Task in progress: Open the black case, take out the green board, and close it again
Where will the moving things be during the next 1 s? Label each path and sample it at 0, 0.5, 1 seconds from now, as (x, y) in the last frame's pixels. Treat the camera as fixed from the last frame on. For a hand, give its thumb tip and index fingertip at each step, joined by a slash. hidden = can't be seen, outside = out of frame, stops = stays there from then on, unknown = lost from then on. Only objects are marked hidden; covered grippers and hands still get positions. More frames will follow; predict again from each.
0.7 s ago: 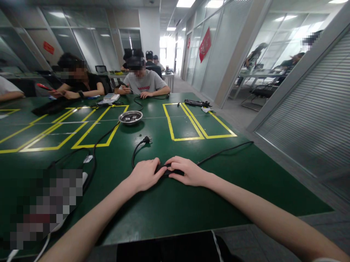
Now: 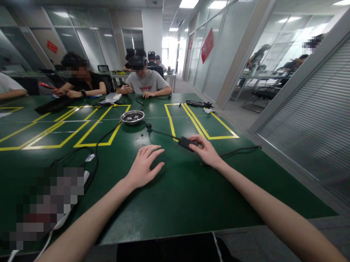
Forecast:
black case lid: (186, 143) (222, 133) (221, 134)
black case base: (185, 146) (221, 137) (220, 137)
left hand: (162, 164)/(166, 154) (164, 172)/(169, 167) (164, 172)/(168, 169)
right hand: (190, 146)/(188, 140) (220, 135)/(220, 131) (222, 134)/(225, 132)

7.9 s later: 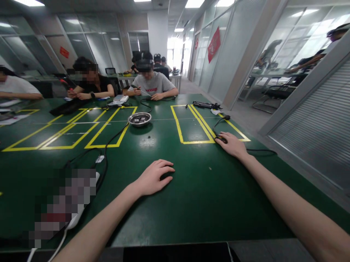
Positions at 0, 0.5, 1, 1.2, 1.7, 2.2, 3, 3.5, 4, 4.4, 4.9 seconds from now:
black case lid: hidden hidden (172, 165) (170, 157) stops
black case base: (221, 140) (168, 182) (173, 184) (174, 181) (172, 181) (172, 181) (172, 181) (168, 181) (167, 181) (167, 176) (171, 177)
green circuit board with power cord: (222, 138) (168, 179) (168, 173) (169, 172) (170, 170) (170, 167) (169, 168) (169, 167) (168, 170) stops
left hand: (171, 178)/(176, 174) (170, 183)/(174, 165) (170, 184)/(173, 167) (171, 183)/(173, 160) (162, 172)/(162, 167) (160, 166)/(159, 167) (161, 170)/(157, 168) (162, 170)/(157, 168) (161, 169)/(156, 167) (162, 171)/(157, 168) (162, 174)/(158, 172)
right hand: (215, 139)/(215, 136) (167, 190)/(157, 174) (178, 172)/(175, 172) (178, 169)/(176, 170) (178, 167)/(176, 167) (180, 165)/(183, 167) (178, 187)/(177, 167) (174, 181)/(173, 170) (174, 184)/(169, 167) (171, 181)/(172, 168) (180, 169)/(180, 169)

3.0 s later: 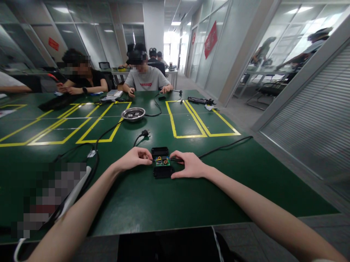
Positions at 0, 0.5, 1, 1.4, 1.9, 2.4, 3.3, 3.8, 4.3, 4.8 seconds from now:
black case base: (162, 173) (160, 174) (159, 174) (160, 169) (163, 169) (162, 170) (162, 168) (162, 168) (165, 165) (165, 164)
right hand: (170, 179)/(170, 161) (167, 173)/(166, 163) (166, 177)/(162, 161) (164, 174)/(165, 162) (173, 162)/(173, 163) (172, 163)/(169, 164) (172, 163)/(169, 164) (171, 163)/(168, 163) (174, 162)/(175, 164) (174, 161)/(176, 164)

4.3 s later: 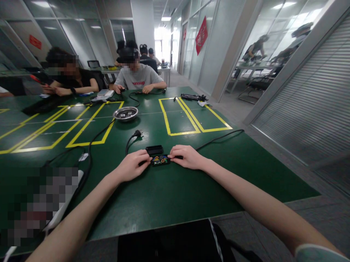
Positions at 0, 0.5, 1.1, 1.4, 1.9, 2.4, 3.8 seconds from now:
black case lid: (154, 150) (154, 150) (160, 150) (159, 150) (159, 150) (159, 153) (161, 157)
left hand: (149, 161)/(148, 166) (151, 160)/(149, 164) (153, 153)/(153, 148) (153, 152)/(152, 147) (153, 153)/(151, 148) (151, 156)/(150, 152) (156, 159)/(155, 156)
right hand: (170, 160)/(170, 162) (170, 159)/(171, 162) (167, 150)/(165, 147) (165, 150)/(167, 149) (166, 150)/(168, 151) (166, 151)/(170, 154) (165, 162)/(163, 152)

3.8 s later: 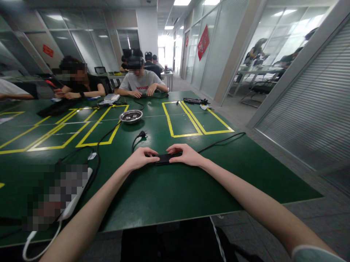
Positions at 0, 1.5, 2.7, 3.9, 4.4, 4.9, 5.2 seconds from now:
black case lid: (164, 157) (165, 157) (216, 123) hidden hidden hidden hidden
black case base: (164, 162) (165, 163) (216, 127) (213, 132) (215, 131) (194, 134) (182, 137)
green circuit board with power cord: hidden hidden hidden (217, 128) (222, 125) (200, 131) (186, 134)
left hand: (159, 159)/(157, 157) (165, 162)/(165, 161) (161, 161)/(163, 162) (160, 163)/(163, 164) (160, 163)/(162, 164) (161, 163)/(163, 164) (159, 160)/(162, 156)
right hand: (167, 162)/(166, 153) (166, 163)/(162, 155) (212, 126)/(216, 119) (218, 126)/(220, 124) (216, 127)/(220, 123) unknown

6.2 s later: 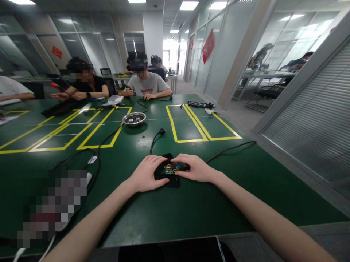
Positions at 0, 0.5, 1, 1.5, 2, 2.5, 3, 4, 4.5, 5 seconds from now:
left hand: (167, 181)/(170, 163) (167, 177)/(169, 162) (160, 166)/(163, 160) (157, 168)/(156, 169) (156, 167)/(153, 170) (160, 175)/(158, 175) (158, 175)/(155, 179) (159, 160)/(159, 158) (162, 164)/(160, 164) (161, 164)/(159, 163)
right hand: (175, 174)/(169, 165) (170, 170)/(166, 166) (172, 172)/(166, 163) (176, 160)/(178, 162) (178, 164)/(184, 169) (180, 173)/(185, 174) (179, 175)/(183, 178) (176, 158)/(174, 154) (175, 164)/(177, 158) (175, 165)/(176, 159)

